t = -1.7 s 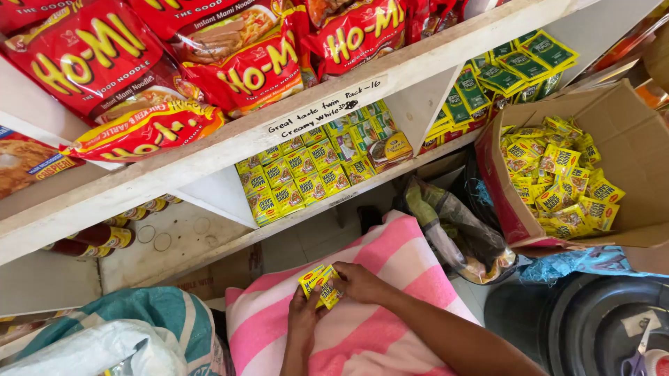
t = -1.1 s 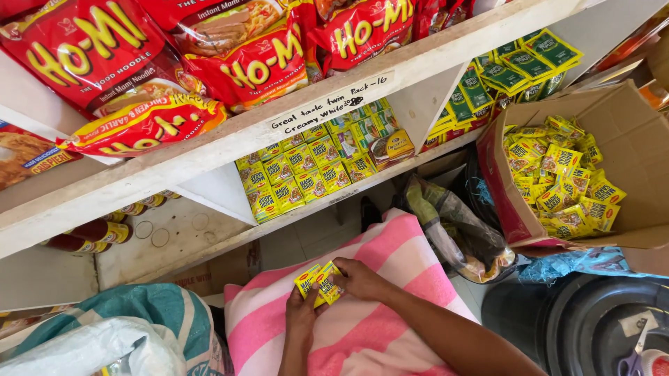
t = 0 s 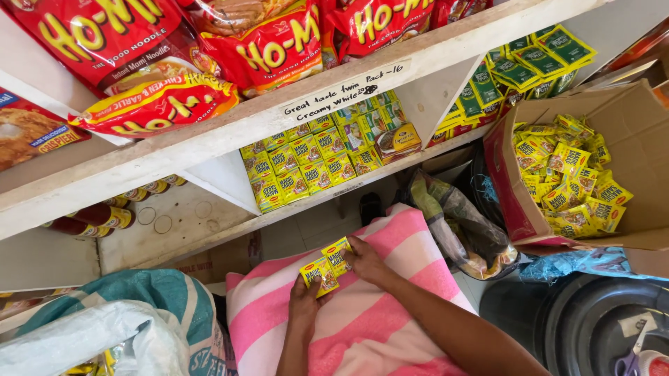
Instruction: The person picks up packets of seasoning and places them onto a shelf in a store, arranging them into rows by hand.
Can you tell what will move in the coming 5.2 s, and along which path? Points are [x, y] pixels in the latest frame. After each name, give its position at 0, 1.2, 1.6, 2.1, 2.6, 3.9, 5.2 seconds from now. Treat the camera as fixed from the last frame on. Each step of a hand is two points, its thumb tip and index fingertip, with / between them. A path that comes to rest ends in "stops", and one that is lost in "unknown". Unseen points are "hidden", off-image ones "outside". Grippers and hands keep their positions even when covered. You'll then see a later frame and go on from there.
right hand: [339, 251]/[339, 251] [335, 257]/[334, 258] [335, 263]/[333, 261] [331, 272]/[328, 267] [329, 278]/[325, 255] [327, 274]/[323, 265] [329, 268]/[320, 270]

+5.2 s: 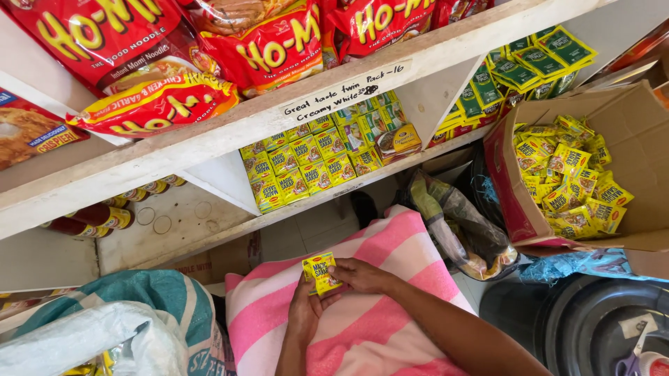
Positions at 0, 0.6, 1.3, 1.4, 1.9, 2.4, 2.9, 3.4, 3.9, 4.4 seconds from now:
left hand: [310, 279]/[316, 263] [318, 278]/[319, 268] [318, 277]/[320, 268] [319, 277]/[321, 270] [323, 279]/[322, 268] [322, 280]/[320, 270] [326, 279]/[322, 268] [316, 276]/[318, 267] [319, 280]/[319, 267] [321, 279]/[315, 266]
right hand: [329, 269]/[319, 271] [326, 278]/[320, 278] [328, 275]/[329, 280] [328, 275]/[330, 280] [328, 273]/[331, 278] [328, 274]/[329, 278] [329, 274]/[335, 279] [330, 272]/[333, 278] [332, 271]/[329, 275] [336, 269]/[334, 257]

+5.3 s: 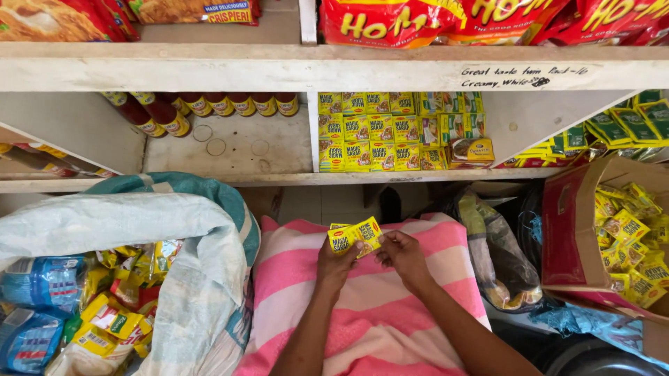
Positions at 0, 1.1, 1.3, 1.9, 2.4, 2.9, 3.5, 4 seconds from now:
bunch of yellow seasoning packets: [346, 238] [337, 237] [334, 236] [331, 236] [330, 230] [331, 227] [338, 233] [343, 237]
yellow Magic Sarap packet: [366, 235] [362, 239] [360, 241] [370, 158] hidden hidden hidden hidden
left hand: [360, 243]/[350, 235] [355, 240]/[346, 231] [351, 238]/[344, 231] [341, 234]/[341, 231] [338, 227]/[337, 225] [335, 223]/[338, 223] [339, 234]/[336, 227] [350, 240]/[344, 230]
right hand: [382, 240]/[378, 245] [380, 244]/[378, 243] [377, 247]/[377, 247] [385, 168]/[385, 168] [348, 113]/[349, 114] [345, 118]/[347, 121] [368, 226]/[370, 231] [368, 244]/[369, 241]

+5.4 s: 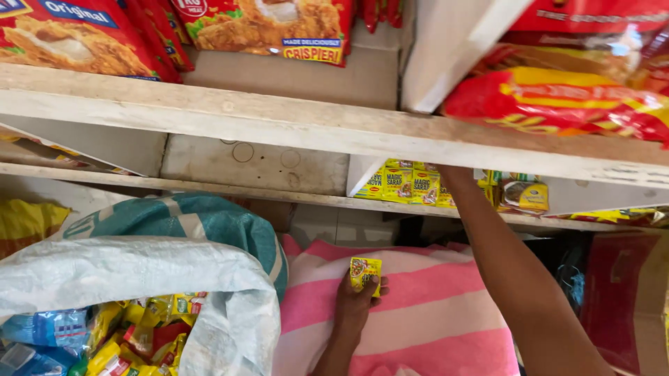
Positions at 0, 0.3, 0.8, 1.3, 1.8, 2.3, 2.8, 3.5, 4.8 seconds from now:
bunch of yellow seasoning packets: [365, 276] [366, 272] [369, 273] [383, 280] [395, 285] [431, 217] hidden hidden hidden
left hand: [375, 277]/[372, 270] [376, 272]/[374, 267] [374, 277]/[372, 266] [384, 285]/[385, 281] [392, 299]/[392, 292] [387, 292]/[384, 280] [384, 285]/[381, 277] [382, 276]/[384, 277] unknown
right hand: [430, 148]/[429, 148] [412, 146]/[412, 148] [416, 161]/[416, 164] [398, 298]/[395, 298] [413, 297]/[410, 296] [447, 234]/[447, 232] [449, 141]/[446, 145] [465, 155]/[461, 162] [623, 295]/[635, 307]

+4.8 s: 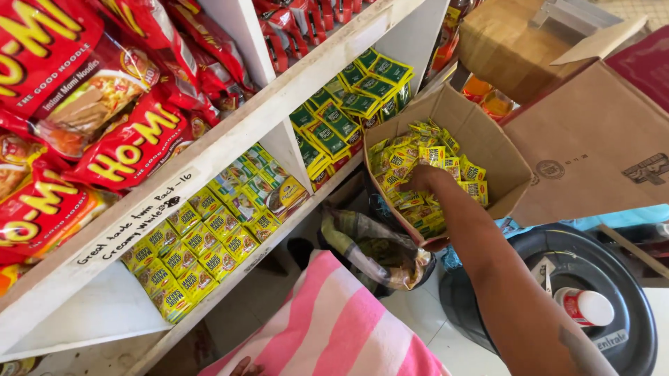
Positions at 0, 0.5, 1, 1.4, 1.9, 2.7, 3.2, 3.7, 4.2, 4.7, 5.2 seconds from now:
bunch of yellow seasoning packets: hidden hidden [406, 183] [397, 187] outside outside outside outside outside outside outside
yellow Magic Sarap packet: hidden hidden hidden hidden hidden [245, 363] [256, 362] [259, 365] [258, 363] [260, 346] [241, 218]
right hand: [397, 191]/[419, 186] [387, 189]/[405, 184] [401, 191]/[410, 174] [396, 185]/[403, 167] outside/[236, 373] [265, 352]/[260, 347] [272, 355]/[270, 346] [276, 358]/[275, 353] [279, 354]/[278, 351] [277, 341]/[276, 337] [238, 208]/[236, 205]

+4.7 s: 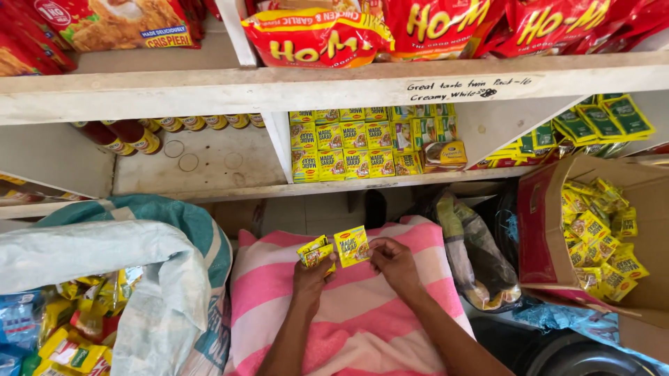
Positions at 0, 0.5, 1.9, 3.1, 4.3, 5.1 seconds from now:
yellow Magic Sarap packet: [352, 247] [402, 140] hidden hidden hidden hidden
yellow Magic Sarap packet: hidden hidden [330, 259] [348, 262] [384, 163] [384, 163]
left hand: [332, 257]/[329, 252] [331, 254]/[331, 252] [319, 245]/[331, 244] [336, 258]/[332, 254] [335, 256]/[334, 255] [320, 249]/[332, 250]
right hand: [369, 254]/[368, 251] [408, 130]/[408, 127] [371, 216]/[370, 217] [359, 266]/[360, 266] [388, 172]/[391, 158] [362, 236]/[361, 233]

